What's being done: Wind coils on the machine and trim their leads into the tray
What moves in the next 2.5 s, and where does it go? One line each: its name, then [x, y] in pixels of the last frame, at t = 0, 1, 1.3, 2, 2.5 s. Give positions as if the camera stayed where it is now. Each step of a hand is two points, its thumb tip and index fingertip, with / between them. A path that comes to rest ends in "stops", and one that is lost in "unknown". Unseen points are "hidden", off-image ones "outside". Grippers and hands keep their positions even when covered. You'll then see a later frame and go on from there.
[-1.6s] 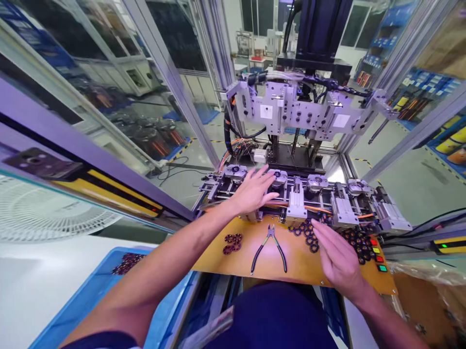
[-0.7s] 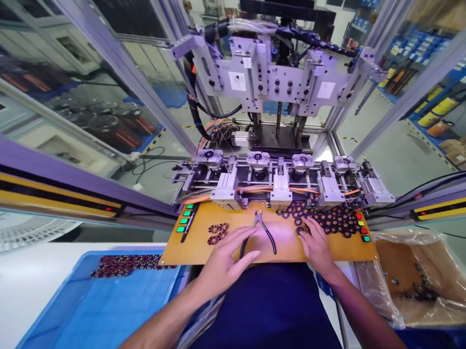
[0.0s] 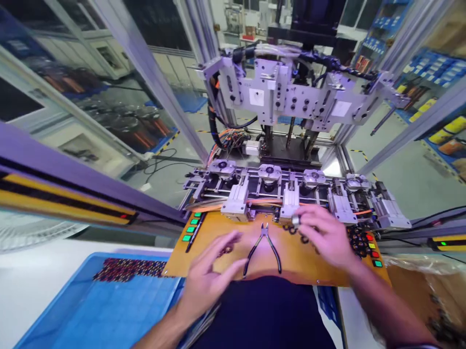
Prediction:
black unwound stator core: [296, 221] [315, 173] stops
black unwound stator core: hidden hidden hidden [306, 239] [285, 260]
left hand: [243, 259]/[238, 234] [215, 248]/[203, 233] unknown
right hand: [299, 223]/[295, 225] [324, 178]/[312, 176] [329, 185]/[313, 178] [310, 247]/[304, 242] [290, 264]/[285, 264]

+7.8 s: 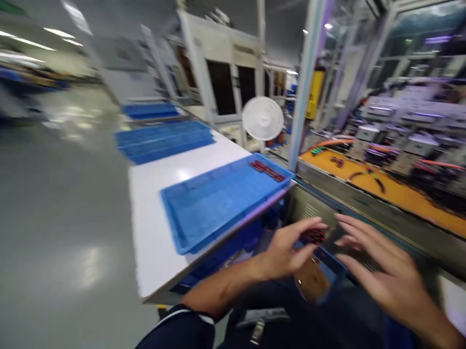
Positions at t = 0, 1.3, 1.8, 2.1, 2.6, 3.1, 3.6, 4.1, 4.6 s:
stator wound with red wire: [314, 236] [341, 230] [345, 239] [344, 242] [347, 254] [348, 255] [351, 259] stops
left hand: [318, 256]/[324, 226] [340, 240]/[337, 208] [342, 246]/[349, 234] [345, 249]/[348, 240] [346, 263]/[352, 252] [347, 266]/[353, 249] [351, 269]/[356, 255] [354, 276]/[358, 255] [353, 267]/[356, 262]
right hand: [344, 254]/[338, 231] [353, 239]/[350, 246] [350, 240]/[353, 250] [359, 245]/[363, 263] [362, 254]/[362, 256] [356, 251]/[360, 259] [360, 261]/[365, 273] [365, 275]/[370, 284] [366, 263]/[361, 262]

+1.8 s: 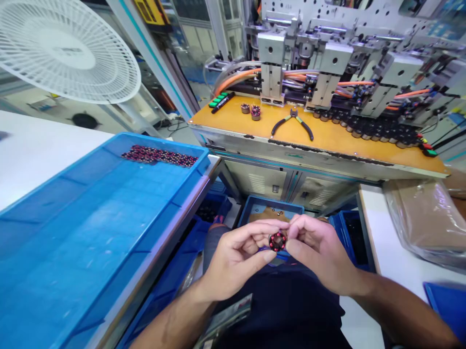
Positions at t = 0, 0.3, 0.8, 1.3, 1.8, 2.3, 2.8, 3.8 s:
stator wound with red wire: [277, 241] [277, 247] [284, 264] [286, 264] [290, 268] [291, 274] [291, 275] [293, 250]
left hand: [275, 255]/[280, 234] [280, 258]/[282, 238] [284, 282]/[289, 256] [286, 282]/[290, 254] [291, 289]/[295, 260] [295, 306]/[297, 266] [290, 308]/[296, 271] [286, 263]/[292, 249]
right hand: [283, 244]/[291, 248] [297, 241]/[306, 257] [302, 256]/[303, 247] [294, 250]/[301, 256] [302, 260]/[309, 278] [310, 286]/[317, 295] [306, 280]/[301, 278] [312, 254]/[304, 261]

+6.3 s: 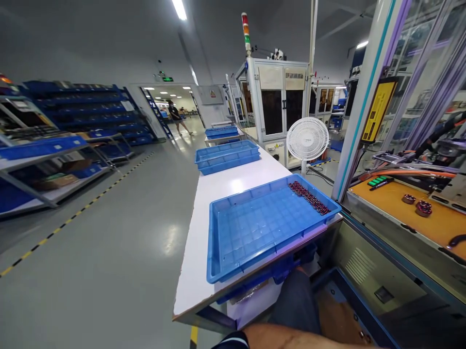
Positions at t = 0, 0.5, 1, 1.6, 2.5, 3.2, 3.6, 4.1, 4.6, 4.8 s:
black and green wire cutters: [457, 241] [457, 241] [457, 241] [457, 241] [457, 241] [457, 241] [457, 241] outside outside outside
stator wound with red wire: hidden hidden outside outside outside outside outside [408, 338] outside outside

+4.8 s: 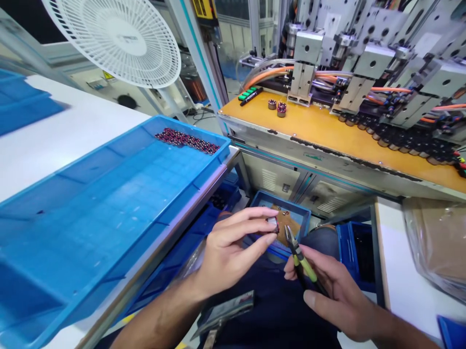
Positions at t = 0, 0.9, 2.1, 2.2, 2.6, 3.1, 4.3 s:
black and green wire cutters: [301, 261] [304, 252] [295, 260] [295, 260] [303, 254] [339, 125] [328, 123]
stator wound with red wire: [272, 225] [270, 229] [267, 233] [267, 233] [268, 233] [203, 232] [177, 146]
left hand: [271, 236]/[279, 231] [270, 241]/[273, 237] [264, 247]/[254, 235] [264, 247]/[254, 235] [263, 248]/[258, 231] [201, 234]/[208, 221] [185, 137]/[179, 134]
right hand: [307, 294]/[302, 247] [303, 271]/[292, 259] [308, 298]/[302, 251] [306, 296]/[299, 250] [302, 277]/[288, 255] [337, 143]/[340, 124] [324, 133]/[328, 129]

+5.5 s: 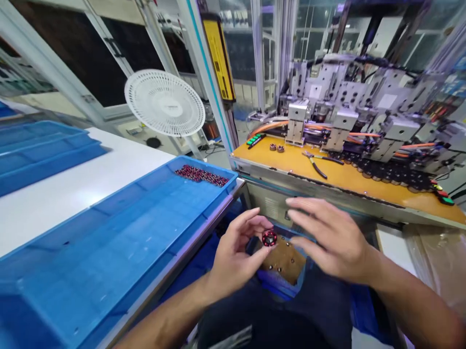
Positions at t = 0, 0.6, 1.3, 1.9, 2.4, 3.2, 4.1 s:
stator wound with red wire: [269, 238] [269, 254] [271, 259] [278, 265] [280, 270] [283, 284] [281, 294]
left hand: [272, 244]/[259, 208] [270, 266]/[249, 223] [269, 271]/[254, 230] [276, 284]/[282, 259] [279, 284]/[285, 263] [281, 302]/[289, 274] [280, 321]/[289, 282]
right hand: [298, 226]/[288, 213] [294, 276]/[294, 291] [285, 266]/[289, 273] [286, 264]/[292, 268] [289, 272]/[298, 279] [285, 265]/[293, 275] [291, 295]/[294, 311]

